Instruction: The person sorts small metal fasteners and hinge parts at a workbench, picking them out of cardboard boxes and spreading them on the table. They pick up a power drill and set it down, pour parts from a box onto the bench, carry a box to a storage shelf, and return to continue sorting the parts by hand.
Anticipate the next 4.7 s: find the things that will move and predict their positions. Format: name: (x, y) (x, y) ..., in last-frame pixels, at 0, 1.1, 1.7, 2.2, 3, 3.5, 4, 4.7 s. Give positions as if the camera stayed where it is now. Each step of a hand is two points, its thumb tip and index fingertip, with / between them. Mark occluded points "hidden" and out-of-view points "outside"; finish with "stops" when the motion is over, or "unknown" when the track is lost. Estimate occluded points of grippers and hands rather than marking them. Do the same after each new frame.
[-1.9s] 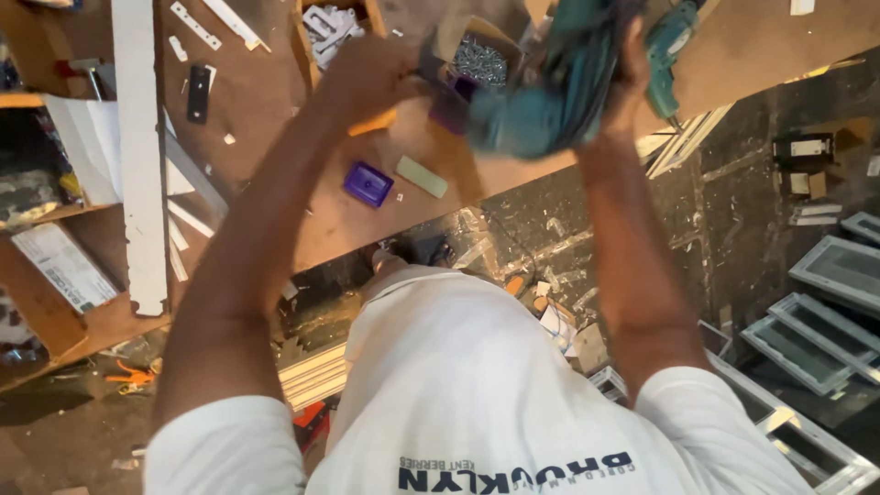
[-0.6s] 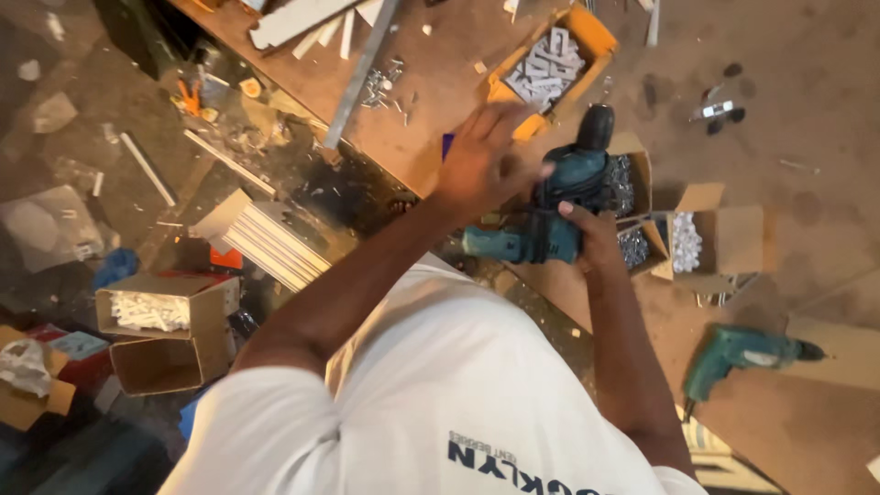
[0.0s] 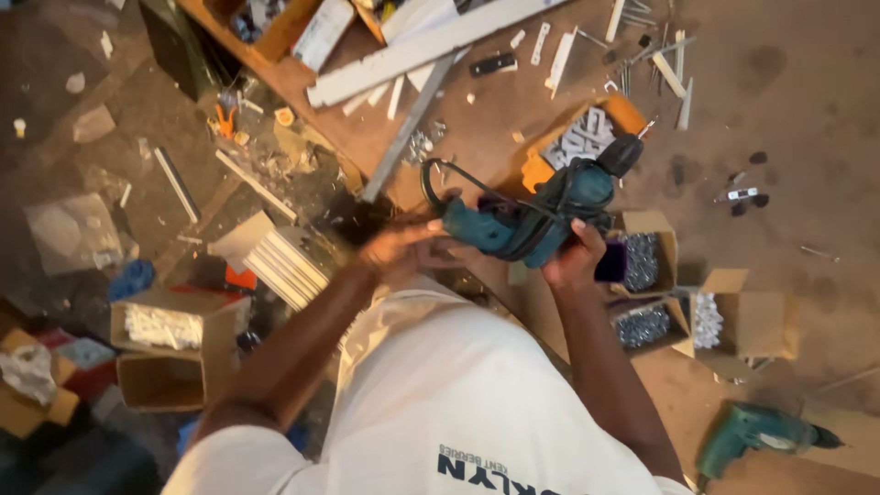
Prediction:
dark teal drill with wrapped cord: (547, 213) outside outside outside hidden hidden hidden hidden
long flat white strip: (433, 47) (433, 47) (433, 47) (433, 47) (433, 47) (427, 27) (484, 81) (445, 154)
left hand: (432, 216)/(458, 195) outside outside outside (402, 53)/(399, 17) (377, 120)/(373, 77) (432, 165)/(427, 126) (396, 70)/(389, 82)
right hand: (577, 226)/(565, 182) (475, 131)/(455, 141) (499, 210)/(482, 209) (506, 226)/(495, 225) (493, 236)/(484, 234) (488, 228)/(481, 227) stops

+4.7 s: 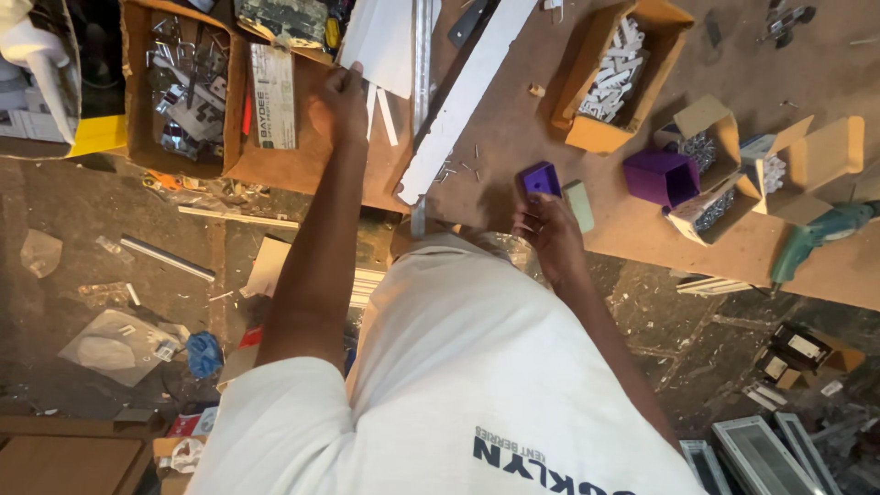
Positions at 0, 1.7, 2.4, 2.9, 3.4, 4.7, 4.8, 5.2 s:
long flat white strip: (477, 80) (477, 80) (477, 80) (469, 115) (423, 86) (432, 159) stops
brown cardboard box for metal hinge parts: (183, 87) (183, 87) (183, 87) (183, 87) (183, 87) (321, 156) (399, 178) (603, 269)
cardboard box lid with white inside: (381, 41) hidden hidden hidden hidden (311, 33) (311, 33) hidden
right hand: (547, 198)/(536, 196) (544, 207)/(533, 207) (606, 237)/(592, 233) (598, 254)/(585, 254) (579, 245)/(563, 247) (500, 254)/(487, 252) (525, 253)/(509, 247) (648, 279)/(613, 263)

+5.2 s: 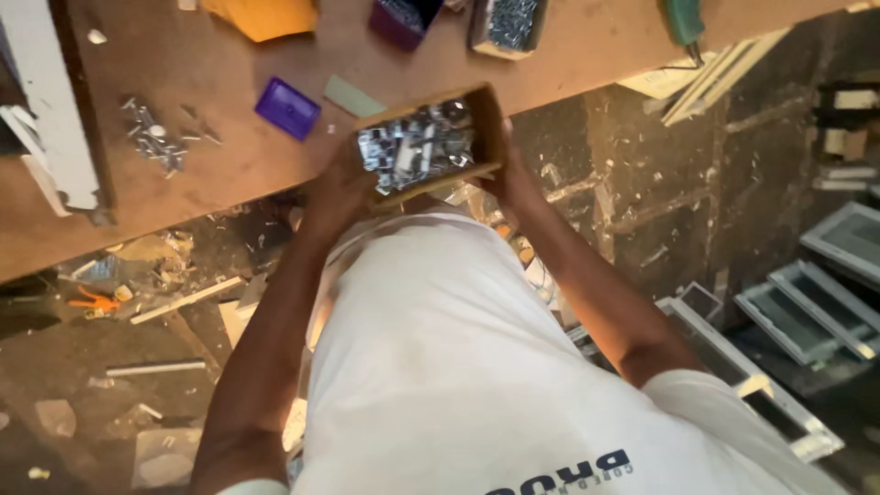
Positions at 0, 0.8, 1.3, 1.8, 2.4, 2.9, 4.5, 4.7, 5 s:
brown cardboard box for metal hinge parts: (426, 144) (458, 95) stops
left hand: (372, 182)/(360, 142) (405, 119)/(382, 85) (426, 120)/(429, 93) (409, 115)/(408, 101) (425, 119)/(417, 109) (404, 110)/(391, 109) (218, 190)/(219, 182) (139, 207)/(132, 196) outside
right hand: (508, 124)/(479, 131) (502, 129)/(503, 106) (512, 104)/(516, 95) (455, 110)/(457, 101) (618, 24)/(604, 27) (568, 44)/(571, 35) (471, 115)/(469, 101) (467, 110)/(465, 96) (523, 99)/(512, 104)

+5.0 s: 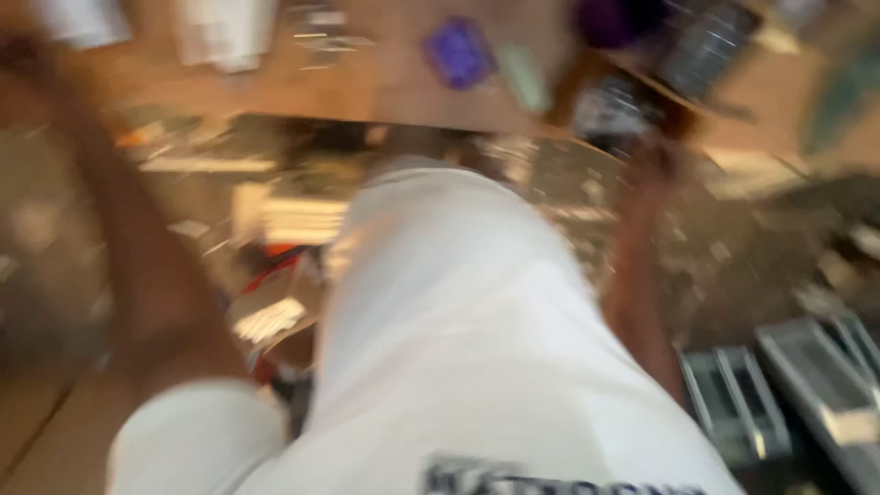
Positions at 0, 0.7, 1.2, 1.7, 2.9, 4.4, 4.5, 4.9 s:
small bunch of metal clips: hidden hidden hidden hidden (495, 140) (503, 126) (491, 142) (503, 185)
left hand: (3, 21)/outside outside outside (404, 59)/(400, 6) outside (435, 145)/(445, 110) (448, 142)/(467, 94) outside
right hand: (662, 142)/(648, 141) (537, 184)/(539, 179) (535, 187)/(536, 176) (493, 85)/(479, 94) (504, 108)/(496, 115) (505, 123)/(520, 100) (503, 129)/(512, 109) (517, 159)/(513, 157)

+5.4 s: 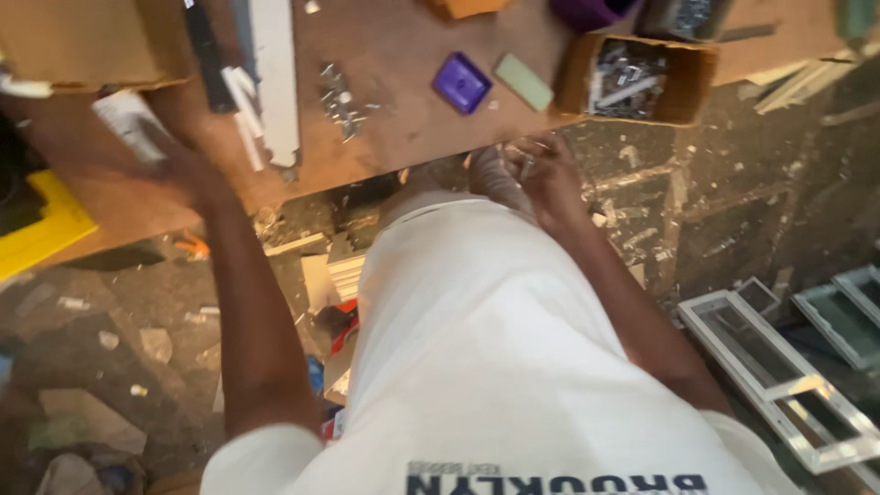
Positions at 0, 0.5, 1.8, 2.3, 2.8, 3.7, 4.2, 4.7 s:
green power drill with white label: (853, 21) (853, 21) (853, 21) (853, 21) (853, 21) (854, 8) outside outside
brown cardboard box for metal hinge parts: (637, 80) (637, 80) (637, 80) (637, 80) (637, 80) (597, 88) (600, 148) (727, 68)
small bunch of metal clips: (523, 161) (479, 139) (702, 83) (713, 79) (692, 88) hidden hidden hidden
left hand: (139, 113)/(67, 137) (469, 144)/(472, 123) (606, 119)/(606, 102) (593, 91)/(601, 87) (591, 89)/(604, 80) (542, 119)/(527, 99) (558, 191)/(521, 166) (666, 134)/(671, 132)
right hand: (529, 163)/(532, 135) (475, 149)/(485, 124) (695, 80)/(705, 69) (699, 87)/(713, 68) (681, 97)/(689, 78) (837, 22)/outside (802, 8)/outside outside

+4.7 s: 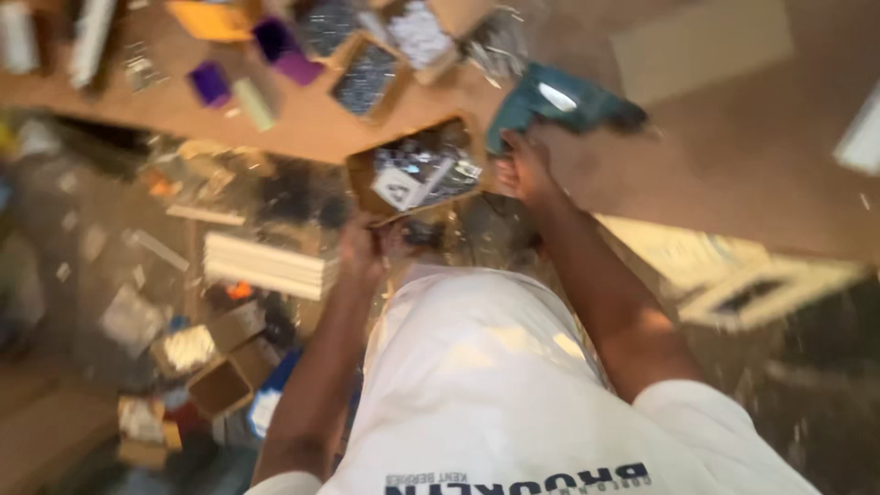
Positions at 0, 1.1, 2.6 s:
green power drill with white label: (557, 100) (580, 111) (737, 149)
brown cardboard box for metal hinge parts: (417, 169) (453, 151) (575, 130)
left hand: (377, 210)/(387, 213) (407, 184)/(397, 163) (538, 120)/(542, 124)
right hand: (497, 123)/(507, 143) (578, 170)/(601, 143) (626, 176)/(632, 156)

